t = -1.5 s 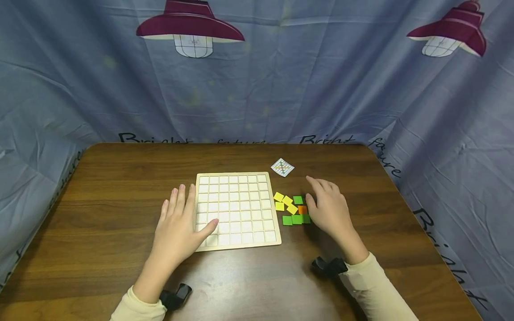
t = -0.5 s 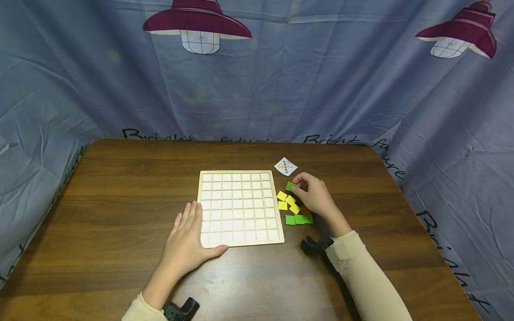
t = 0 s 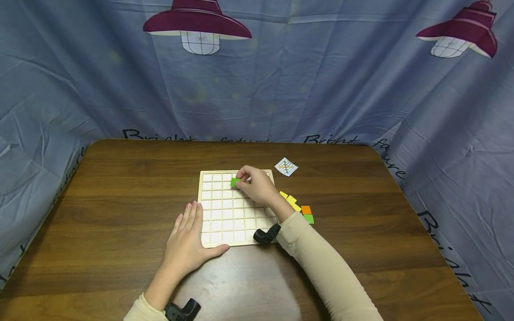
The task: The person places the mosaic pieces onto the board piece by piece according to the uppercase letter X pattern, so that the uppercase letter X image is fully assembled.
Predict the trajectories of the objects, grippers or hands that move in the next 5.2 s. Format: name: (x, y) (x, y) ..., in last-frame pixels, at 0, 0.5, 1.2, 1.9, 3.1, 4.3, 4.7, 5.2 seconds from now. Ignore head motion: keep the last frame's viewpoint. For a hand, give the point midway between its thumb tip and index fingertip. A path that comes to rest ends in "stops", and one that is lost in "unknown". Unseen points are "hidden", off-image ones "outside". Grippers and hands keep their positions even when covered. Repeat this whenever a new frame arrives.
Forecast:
green square tile: (235, 182) (217, 185) stops
green square tile: (291, 220) (291, 220) (291, 220) (291, 220) (262, 198) (227, 193) stops
right hand: (241, 182) (221, 184) (228, 185) (290, 208) (267, 199) (233, 197) (267, 201) (308, 205)

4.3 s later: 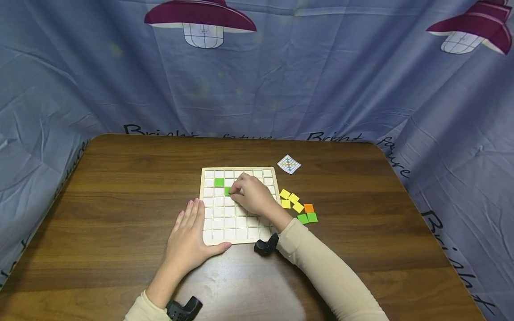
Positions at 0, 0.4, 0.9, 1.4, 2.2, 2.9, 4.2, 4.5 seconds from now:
orange square tile: (309, 208) (309, 208) (308, 208) (303, 195) (241, 197) stops
green square tile: (303, 218) (303, 218) (303, 218) (303, 218) (303, 218) hidden (279, 206) (255, 207)
right hand: (235, 195) (270, 199) (311, 204) (306, 198) (243, 200) (263, 208) (284, 208) (260, 209)

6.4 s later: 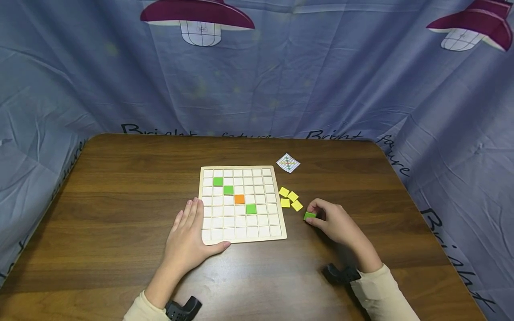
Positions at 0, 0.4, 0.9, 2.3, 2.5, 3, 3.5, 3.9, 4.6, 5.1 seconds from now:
green square tile: (310, 215) (278, 212) (264, 215) (263, 219) stops
yellow square tile: (292, 196) (292, 196) (292, 196) (292, 196) (293, 195) (293, 192) (267, 177) (258, 177) stops
right hand: (312, 218) (280, 216) (266, 219) (297, 195) (296, 196) (297, 193) (271, 179) (261, 178) (276, 177) (289, 192)

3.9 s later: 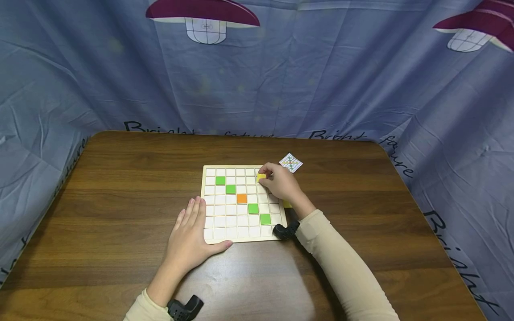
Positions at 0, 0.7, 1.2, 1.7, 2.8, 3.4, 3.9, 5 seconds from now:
yellow square tile: hidden hidden (286, 191) (269, 182) (252, 188) stops
yellow square tile: (287, 204) (287, 204) (287, 204) hidden (288, 200) (273, 193) (232, 207) (231, 209)
right hand: (264, 178) (279, 177) (292, 192) (275, 183) (289, 199) (276, 196) (234, 209) (305, 205)

